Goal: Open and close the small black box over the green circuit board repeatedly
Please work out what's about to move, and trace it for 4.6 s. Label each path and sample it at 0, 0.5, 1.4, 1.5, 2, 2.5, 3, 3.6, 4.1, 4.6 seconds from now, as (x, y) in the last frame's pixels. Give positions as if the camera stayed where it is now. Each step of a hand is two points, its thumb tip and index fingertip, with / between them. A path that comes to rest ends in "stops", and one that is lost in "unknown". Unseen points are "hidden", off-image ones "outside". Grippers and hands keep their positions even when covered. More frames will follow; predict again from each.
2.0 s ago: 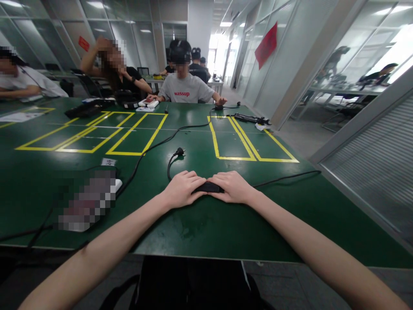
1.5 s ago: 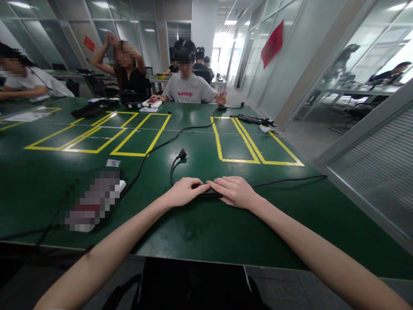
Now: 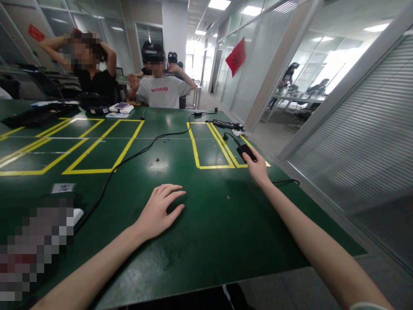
green circuit board with black power cord: (247, 154) (246, 158) (247, 161) (248, 159) (248, 159) (225, 177) (189, 207) stops
black plastic box lid: (247, 152) (245, 156) (251, 157) (252, 157) (237, 167) (216, 180) (187, 199) (184, 192) (182, 188) (181, 189)
black plastic box base: (245, 156) (244, 160) (241, 161) (243, 161) (241, 160) (221, 180) (185, 215) (187, 219) stops
left hand: (180, 205)/(186, 195) (179, 204)/(185, 196) (180, 205)/(187, 197) (180, 205)/(187, 197) (180, 207)/(186, 200) (181, 208)/(186, 202) (186, 217)/(188, 200) (182, 219)/(186, 194) (183, 226)/(187, 194) (182, 208)/(184, 195)
right hand: (243, 153)/(244, 147) (241, 157)/(247, 154) stops

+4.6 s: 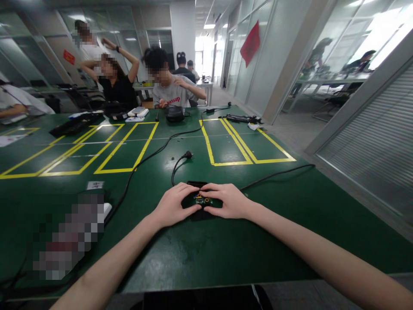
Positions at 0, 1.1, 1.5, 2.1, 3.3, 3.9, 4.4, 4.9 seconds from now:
black plastic box lid: (197, 185) (197, 185) (197, 185) (197, 185) (199, 188) (202, 192) (203, 197) (203, 203)
left hand: (198, 204)/(200, 192) (193, 205)/(191, 206) (194, 217)/(192, 207) (190, 204)/(191, 206) (188, 192)/(188, 189) (193, 196)/(189, 194) (189, 196)/(190, 195) (198, 208)/(197, 200)
right hand: (204, 209)/(198, 198) (215, 200)/(216, 203) (212, 207)/(212, 210) (214, 204)/(212, 206) (207, 194)/(207, 185) (213, 199)/(206, 188) (213, 199)/(210, 196) (209, 208)/(206, 202)

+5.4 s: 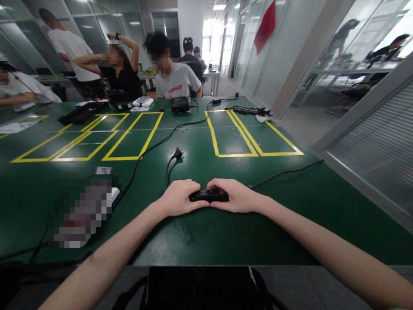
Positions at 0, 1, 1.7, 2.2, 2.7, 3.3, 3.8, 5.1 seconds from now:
green circuit board with black power cord: (209, 196) (212, 195) (211, 193) (209, 189) (221, 165) (273, 145) (271, 150) (274, 147)
black plastic box lid: (209, 195) (212, 194) (211, 191) (209, 187) (221, 164) (273, 144) (271, 149) (278, 144)
black plastic box base: (209, 200) (213, 200) (211, 196) (209, 192) (220, 167) (271, 147) (269, 151) (265, 149)
left hand: (209, 204)/(194, 200) (208, 201)/(212, 186) (208, 197)/(209, 188) (206, 193)/(205, 186) (199, 185)/(207, 170) (202, 190)/(205, 187) (202, 191)/(205, 187) (203, 194)/(205, 193)
right hand: (210, 205)/(208, 195) (208, 178)/(219, 197) (209, 199)/(212, 191) (212, 198)/(207, 185) (224, 166)/(228, 165) (269, 148)/(274, 145) (267, 151)/(271, 148) (269, 149)/(275, 147)

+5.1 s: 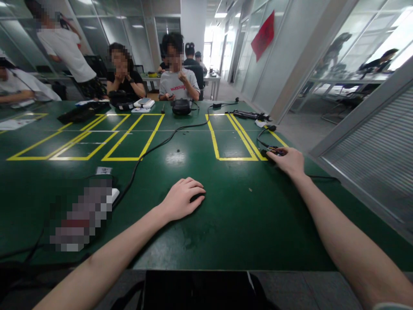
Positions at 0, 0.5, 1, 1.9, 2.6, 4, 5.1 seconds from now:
green circuit board with black power cord: (274, 152) (266, 157) (209, 198) (207, 192) (206, 190) (208, 202) (205, 191)
black plastic box lid: (277, 149) (269, 153) (207, 187) (205, 180) stops
black plastic box base: (265, 153) (257, 157) (209, 211) (209, 206) (209, 206) (208, 206) (205, 196)
left hand: (203, 197)/(206, 196) (203, 197)/(206, 196) (206, 204)/(206, 194) (203, 213)/(206, 185) (197, 191)/(200, 186) (194, 201)/(197, 203) (192, 189)/(195, 193)
right hand: (268, 153)/(274, 152) (259, 159)/(263, 155) (211, 206)/(204, 197) (210, 196)/(208, 191) (211, 196)/(207, 188) (220, 201)/(222, 203) (215, 192)/(214, 188)

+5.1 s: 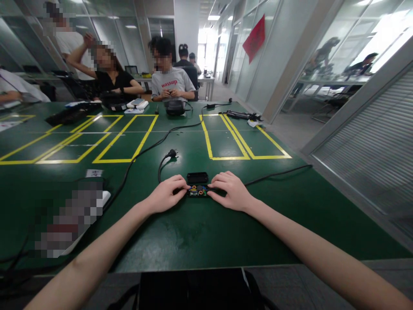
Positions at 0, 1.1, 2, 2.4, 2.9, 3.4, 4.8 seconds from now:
green circuit board with black power cord: (198, 191) (198, 192) (199, 192) (199, 198) (201, 195) (209, 196) (245, 148)
black plastic box lid: (197, 177) (197, 181) (199, 190) (199, 196) (200, 194) (209, 195) (245, 147)
black plastic box base: (198, 195) (198, 196) (199, 196) (199, 201) (201, 198) (210, 200) (243, 150)
left hand: (186, 190)/(189, 193) (189, 184)/(186, 182) (194, 194)/(193, 189) (198, 205)/(187, 203) (203, 199)/(196, 199) (203, 201)/(207, 190) (198, 198)/(205, 185)
right hand: (208, 192)/(208, 188) (208, 181)/(201, 177) (204, 198)/(204, 192) (203, 202)/(201, 194) (203, 197)/(202, 194) (207, 185)/(210, 189) (246, 148)/(253, 154)

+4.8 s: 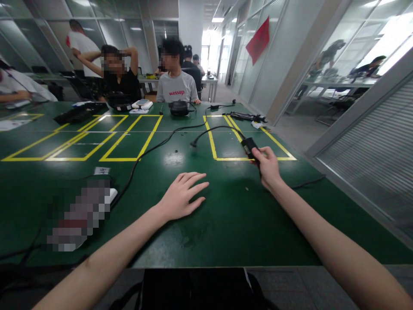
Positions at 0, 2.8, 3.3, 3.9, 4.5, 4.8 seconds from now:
green circuit board with black power cord: (250, 149) (262, 155) (205, 200) (203, 197) (202, 191) (202, 189)
black plastic box lid: (250, 148) hidden (202, 191) (204, 181) stops
black plastic box base: (248, 151) (254, 156) (204, 211) (206, 207) stops
left hand: (203, 197)/(209, 185) (202, 201)/(206, 198) (204, 204)/(206, 191) (201, 206)/(204, 192) (196, 192)/(196, 186) (190, 189)/(191, 190)
right hand: (252, 149)/(258, 155) (255, 159)/(259, 158) (211, 206)/(204, 197) (211, 200)/(203, 190) (209, 189)/(205, 190) (212, 189)/(209, 185)

